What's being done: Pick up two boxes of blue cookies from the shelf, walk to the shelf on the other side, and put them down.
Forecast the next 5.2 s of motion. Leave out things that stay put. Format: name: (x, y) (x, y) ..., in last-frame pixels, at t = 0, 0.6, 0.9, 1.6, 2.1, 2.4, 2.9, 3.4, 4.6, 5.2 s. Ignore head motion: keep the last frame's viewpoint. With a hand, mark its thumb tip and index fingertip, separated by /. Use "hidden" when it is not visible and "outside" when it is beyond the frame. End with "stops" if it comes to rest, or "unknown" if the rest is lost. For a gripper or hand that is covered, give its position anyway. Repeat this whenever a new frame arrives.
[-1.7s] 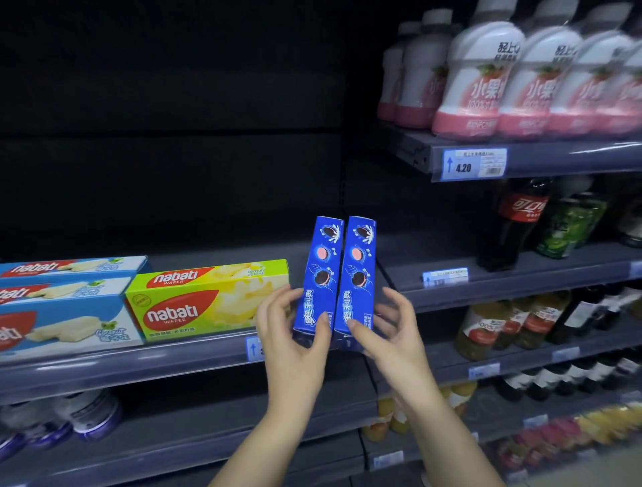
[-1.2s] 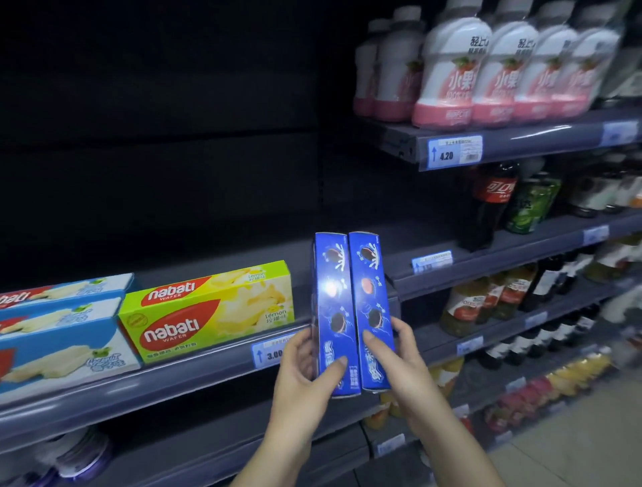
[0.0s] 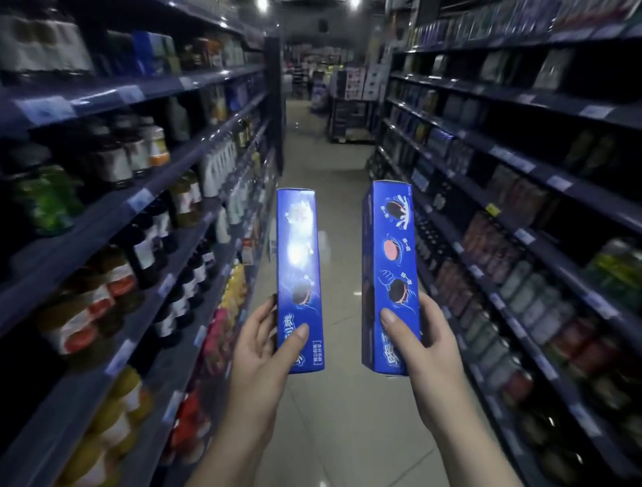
blue strawberry Oreo box: (299, 279) (338, 207) (322, 158) (301, 128) (266, 113) (248, 102) (245, 100) (250, 109) (223, 70) (213, 53)
blue strawberry Oreo box: (392, 277) (398, 205) (367, 158) (330, 124) (286, 109) (262, 99) (248, 94) (246, 104) (242, 80) (235, 74)
left hand: (308, 333)/(280, 298) (348, 230)/(324, 220) (329, 175)/(312, 172) (305, 141)/(297, 134) (277, 124)/(263, 122) (260, 109)/(244, 110) (261, 107)/(242, 109) (266, 115)/(249, 120) (233, 89)/(217, 75) (218, 70)/(206, 50)
right hand: (387, 323)/(393, 288) (391, 222)/(399, 213) (365, 172)/(369, 166) (332, 129)/(331, 130) (292, 115)/(287, 115) (269, 105)/(262, 107) (260, 99)/(246, 101) (259, 109)/(244, 111) (255, 86)/(239, 87) (249, 81)/(232, 82)

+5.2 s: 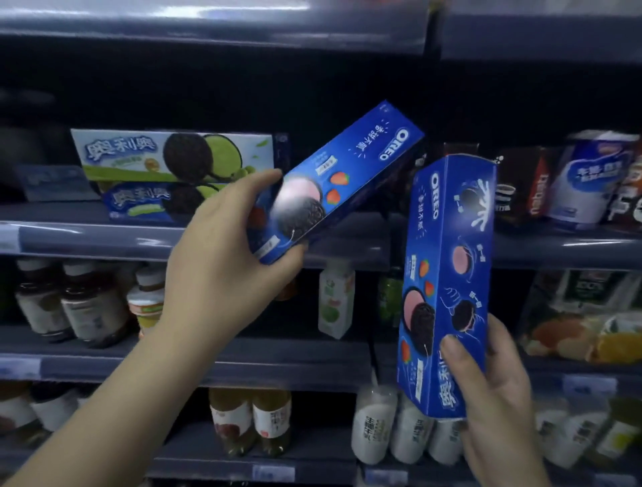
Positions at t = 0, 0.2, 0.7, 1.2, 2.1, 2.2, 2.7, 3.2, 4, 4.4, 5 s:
blue strawberry Oreo box: (333, 183) (325, 195) (331, 248) (344, 256) (315, 171) (318, 167) (366, 188) (349, 200) (340, 208) stops
blue strawberry Oreo box: (447, 285) (408, 283) (389, 266) (413, 262) (450, 273) (451, 273) (493, 263) (459, 260) (402, 246) (399, 198) (368, 161)
left hand: (302, 243)/(277, 170) (314, 260)/(279, 197) (337, 310)/(310, 268) (319, 309)/(331, 281) (290, 167)/(292, 142) (288, 153)/(295, 130) (346, 168)/(359, 158) (310, 188)/(339, 169) (394, 176)/(382, 109) (351, 143)/(334, 130) (310, 139)/(304, 128)
right hand: (454, 362)/(448, 299) (414, 349)/(416, 291) (367, 316)/(379, 276) (399, 319)/(411, 272) (438, 335)/(459, 284) (432, 326)/(459, 284) (481, 308)/(499, 273) (453, 312)/(470, 268) (423, 289)/(403, 262) (475, 234)/(464, 193) (416, 168)/(422, 151)

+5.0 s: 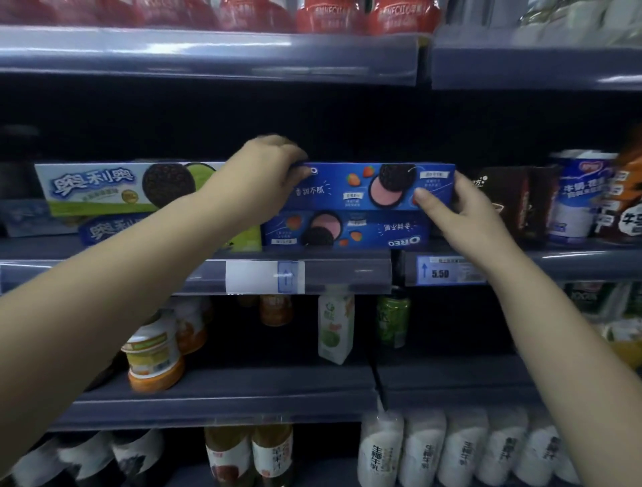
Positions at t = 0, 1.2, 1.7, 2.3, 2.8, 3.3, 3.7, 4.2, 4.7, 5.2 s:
blue strawberry Oreo box: (345, 230) (414, 188) (447, 185) (422, 242) (358, 223) (365, 222) (360, 224) stops
blue strawberry Oreo box: (366, 187) (360, 136) (363, 144) (350, 151) (346, 152) (352, 164) (372, 177) (368, 184) stops
left hand: (309, 167)/(301, 157) (314, 176)/(300, 113) (315, 187)/(301, 125) (303, 193)/(291, 132) (297, 192)/(283, 128) (308, 196)/(298, 134) (329, 205)/(328, 145) (326, 188)/(337, 149) (313, 209)/(334, 149) (313, 205)/(330, 150)
right hand: (414, 193)/(417, 175) (466, 164)/(469, 155) (451, 183)/(467, 169) (399, 263)/(424, 204) (350, 229)/(353, 201) (392, 230)/(409, 204) (402, 231)/(449, 168) (419, 194)/(430, 173) (416, 210)/(430, 176) (417, 209)/(424, 177)

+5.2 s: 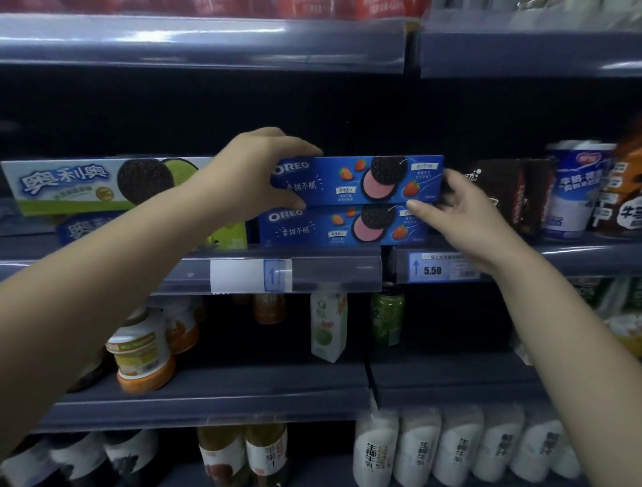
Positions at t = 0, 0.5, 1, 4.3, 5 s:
left hand: (300, 201)/(316, 143) (297, 198)/(311, 141) (222, 169)/(208, 129) (121, 187)/(58, 141) (108, 200)/(57, 170)
right hand: (408, 204)/(416, 171) (413, 200)/(419, 168) (410, 201)/(418, 169) (410, 223)/(438, 182) (394, 200)/(419, 177)

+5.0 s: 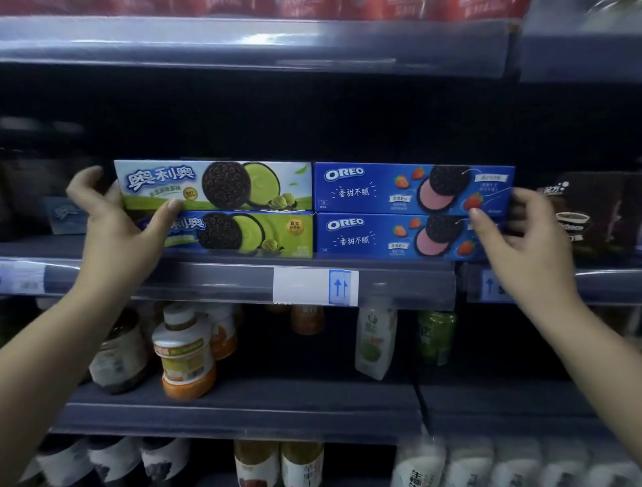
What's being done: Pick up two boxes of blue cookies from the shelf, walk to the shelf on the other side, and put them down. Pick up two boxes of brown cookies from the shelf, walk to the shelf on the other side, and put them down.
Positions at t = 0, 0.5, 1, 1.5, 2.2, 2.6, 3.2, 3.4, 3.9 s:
blue strawberry Oreo box: (413, 188) (418, 188) (418, 189) (419, 190) (415, 190) (399, 188) stops
brown Nabati wafer box: (582, 213) (582, 213) (582, 213) (582, 213) (582, 213) (582, 213) (582, 213) (582, 213) (599, 215)
brown Nabati wafer box: (632, 216) (632, 216) (632, 216) (632, 216) (632, 216) (632, 216) (632, 216) (632, 216) outside
left hand: (175, 203)/(129, 172) (161, 188)/(144, 174) (159, 189)/(136, 174) (153, 191)/(140, 174) (167, 212)/(122, 170) (332, 250)/(338, 206) (584, 259)/(581, 213) (601, 244)/(607, 172) (595, 258)/(589, 163)
right hand: (471, 213)/(496, 189) (475, 203)/(492, 184) (473, 211)/(494, 186) (478, 210)/(492, 184) (471, 219)/(490, 190) (466, 243)/(468, 208) outside outside (618, 247)/outside

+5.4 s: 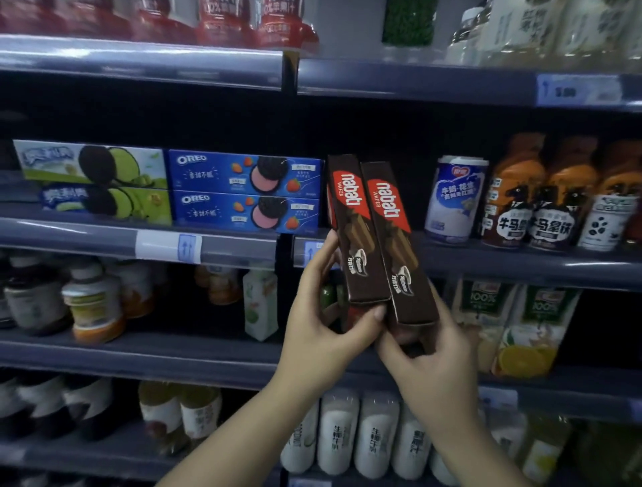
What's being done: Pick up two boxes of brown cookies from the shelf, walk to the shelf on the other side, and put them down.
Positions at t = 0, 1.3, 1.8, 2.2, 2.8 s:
brown Nabati wafer box: (356, 236) hidden hidden hidden outside
brown Nabati wafer box: (399, 249) outside outside outside outside

